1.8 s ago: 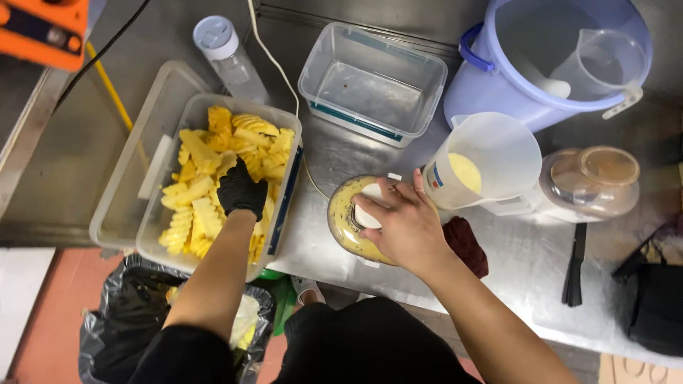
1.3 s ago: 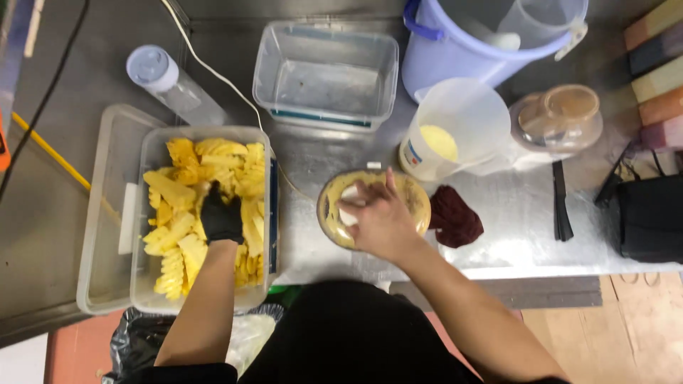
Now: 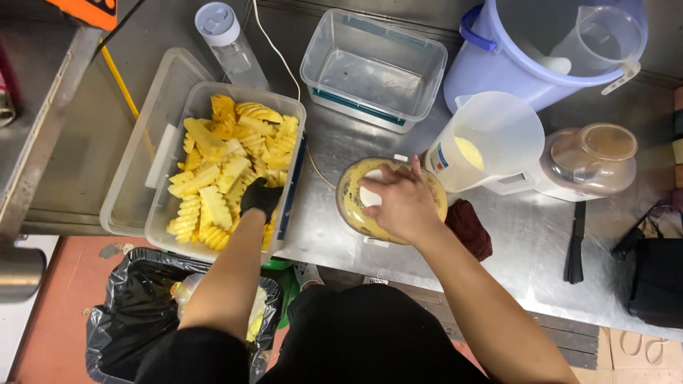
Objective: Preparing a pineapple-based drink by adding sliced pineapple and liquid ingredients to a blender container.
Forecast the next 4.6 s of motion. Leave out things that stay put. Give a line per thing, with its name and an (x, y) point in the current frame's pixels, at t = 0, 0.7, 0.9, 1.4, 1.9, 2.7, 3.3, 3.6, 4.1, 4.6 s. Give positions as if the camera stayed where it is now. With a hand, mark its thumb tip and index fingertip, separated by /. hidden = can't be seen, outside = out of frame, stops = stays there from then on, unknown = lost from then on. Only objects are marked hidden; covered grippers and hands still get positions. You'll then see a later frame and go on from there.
white-capped juicer pusher: (371, 189) (371, 187) (393, 172) (463, 185) (444, 183) (384, 179) (378, 189) (368, 193) (394, 177) (389, 181)
handful of pineapple slices: hidden hidden (232, 174) (379, 182) (356, 191) (336, 163) hidden hidden hidden hidden
pineapple slice: hidden hidden hidden hidden hidden hidden hidden (190, 185) (327, 168) hidden
left hand: (282, 185)/(268, 179) (269, 206)/(260, 188) (244, 188)/(235, 174) (380, 189)/(385, 161) (362, 201)/(365, 182) (337, 162)/(330, 149) (271, 199)/(245, 185) (213, 200)/(205, 181) (321, 163)/(310, 139) (297, 182)/(292, 169)
right hand: (367, 212)/(359, 184) (365, 213)/(359, 182) (385, 197)/(385, 158) (456, 208)/(476, 171) (435, 206)/(451, 168) (381, 202)/(376, 173) (374, 212)/(371, 176) (361, 214)/(358, 182) (388, 201)/(392, 161) (381, 208)/(386, 171)

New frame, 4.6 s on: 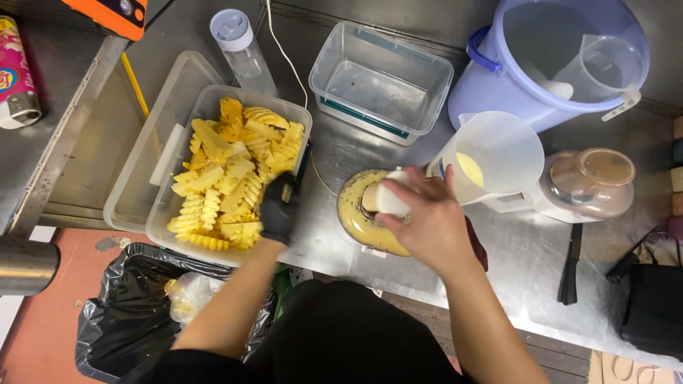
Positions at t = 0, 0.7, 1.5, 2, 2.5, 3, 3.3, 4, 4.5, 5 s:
white-capped juicer pusher: (388, 196) (368, 198) (414, 189) (432, 199) (381, 196) (367, 199) (396, 180) (368, 195) (368, 199) (431, 188)
pineapple slice: hidden (237, 160) (356, 180) hidden hidden hidden hidden hidden hidden hidden
pineapple slice: hidden hidden hidden hidden hidden (250, 154) (308, 165) hidden hidden hidden
pineapple slice: hidden hidden hidden hidden hidden hidden hidden (233, 179) (287, 178) (382, 201)
left hand: (296, 190)/(291, 177) (237, 178)/(230, 157) (360, 190)/(351, 152) (384, 216)/(383, 189) (282, 193)/(283, 180) (257, 173)/(253, 164) (312, 175)/(300, 147) (236, 206)/(236, 184) (277, 184)/(277, 174) (397, 218)/(383, 188)
right hand: (379, 223)/(386, 186) (367, 226)/(355, 195) (406, 216)/(410, 177) (426, 221)/(442, 181) (376, 223)/(370, 188) (362, 224)/(356, 196) (391, 204)/(389, 165) (362, 217)/(358, 185) (363, 221)/(358, 194) (427, 210)/(438, 167)

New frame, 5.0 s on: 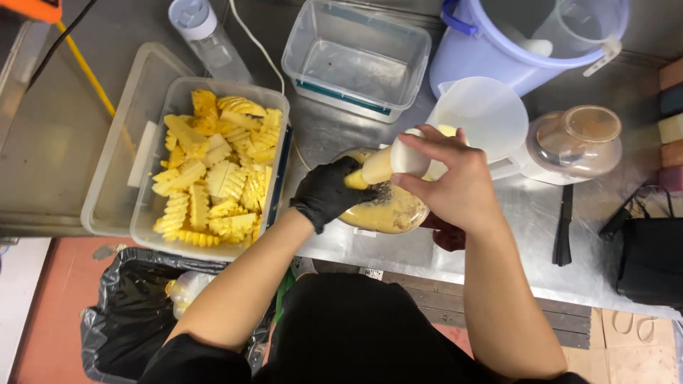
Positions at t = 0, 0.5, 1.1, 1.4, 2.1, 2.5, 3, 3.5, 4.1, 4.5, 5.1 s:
white-capped juicer pusher: (397, 160) (339, 180) (342, 186) (372, 193) (400, 201) (348, 191) (340, 191) (346, 188) (350, 207) stops
dark red cloth: (446, 233) (446, 233) (446, 233) (446, 233) (446, 233) (446, 233) (446, 233) (446, 233) (446, 233) (446, 233) (468, 250)
pineapple slice: hidden hidden (218, 176) (260, 165) (343, 193) hidden hidden hidden hidden hidden hidden
left hand: (373, 195)/(357, 166) (220, 237)/(228, 216) (228, 190)/(216, 175) (263, 173)/(255, 152) (345, 206)/(341, 167) (297, 192)/(299, 173) (298, 190)/(302, 178) (281, 179)/(290, 168) (366, 160)/(371, 136) (369, 166)/(374, 135) (367, 171)/(373, 143)
right hand: (396, 183)/(402, 138) (342, 204)/(333, 168) (340, 208)/(331, 171) (364, 206)/(359, 165) (391, 210)/(399, 169) (342, 217)/(330, 175) (341, 215)/(325, 182) (344, 210)/(335, 175) (363, 266)/(364, 261) (342, 260)/(341, 252) (389, 266)/(388, 253)

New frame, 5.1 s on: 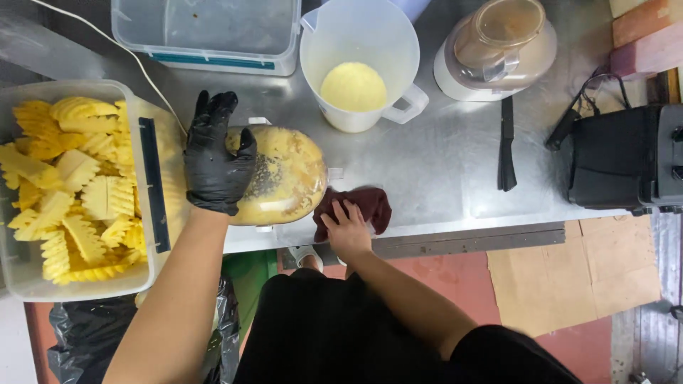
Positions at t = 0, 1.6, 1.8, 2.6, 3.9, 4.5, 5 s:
dark red cloth: (356, 210) (418, 226) (418, 226) (418, 226) (418, 226) (418, 226) (431, 197)
small clear juice cup: hidden (323, 178) (327, 182) (413, 147) (383, 79) hidden hidden
left hand: (243, 134)/(233, 99) (244, 134)/(228, 99) (244, 135)/(229, 102) (243, 133)/(228, 100) (188, 137)/(166, 112) (275, 224)/(283, 219) (291, 220)/(283, 216)
right hand: (331, 226)/(328, 212) (336, 200)/(339, 204) (344, 202)/(346, 206) (441, 194)/(437, 197) (403, 129)/(401, 125) (343, 179)/(338, 172) (423, 200)/(419, 182)

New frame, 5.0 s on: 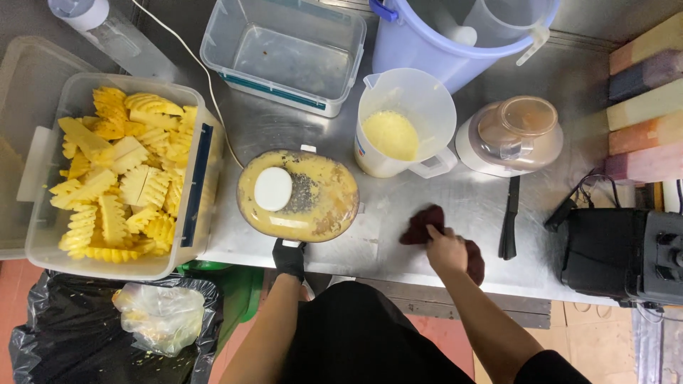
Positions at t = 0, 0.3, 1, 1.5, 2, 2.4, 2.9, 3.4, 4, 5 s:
white-capped juicer pusher: (273, 189) (273, 189) (273, 189) (252, 160) (313, 157) (309, 153) (266, 165) (281, 166) (317, 159) (301, 166)
dark red cloth: (442, 237) (389, 204) (370, 201) stops
pineapple slice: hidden hidden hidden (158, 172) (223, 149) hidden hidden hidden hidden hidden
pineapple slice: hidden hidden hidden hidden hidden hidden hidden (105, 118) (283, 171) hidden
left hand: (301, 239)/(294, 234) (288, 256)/(287, 250) (153, 209)/(152, 195) (168, 199)/(171, 194) (227, 158)/(210, 118) (279, 175)/(283, 142) (166, 146)/(146, 121) (124, 121)/(94, 95) (285, 184)/(291, 159) (276, 182)/(281, 159)
right hand: (429, 242)/(428, 225) (372, 205)/(368, 188) (324, 200)/(319, 184) (235, 174)/(223, 146) (305, 171)/(315, 133) (303, 171)/(313, 131) (250, 189)/(239, 156) (262, 186)/(258, 157) (300, 179)/(309, 132) (284, 180)/(292, 138)

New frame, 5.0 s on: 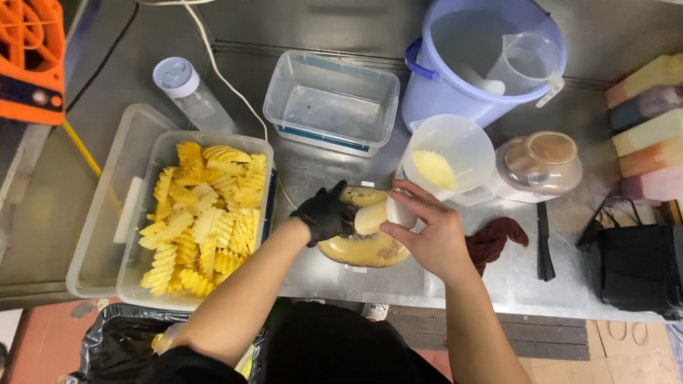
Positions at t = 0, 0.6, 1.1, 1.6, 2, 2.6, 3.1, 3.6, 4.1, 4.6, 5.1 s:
white-capped juicer pusher: (387, 214) (343, 218) (341, 217) (342, 222) (364, 213) (380, 211) (370, 210) (386, 211) (426, 224) (416, 225) (417, 216)
handful of pineapple slices: hidden (193, 157) (197, 179) (237, 204) (243, 203) (258, 207) (198, 201) (226, 193) (339, 210) (338, 231) (345, 226)
left hand: (339, 228)/(339, 207) (201, 170)/(175, 145) (202, 181)/(191, 169) (235, 203)/(228, 187) (246, 205)/(228, 180) (253, 207)/(244, 176) (199, 210)/(185, 185) (226, 190)/(214, 167) (346, 212)/(347, 189) (347, 224)/(346, 208) (351, 226)/(348, 208)
right hand: (381, 228)/(388, 192) (333, 238)/(326, 210) (329, 242)/(324, 216) (332, 245)/(324, 222) (353, 231)/(348, 203) (382, 224)/(389, 193) (370, 222)/(378, 192) (390, 223)/(399, 194) (433, 238)/(445, 210) (425, 241)/(437, 211) (425, 234)/(438, 203)

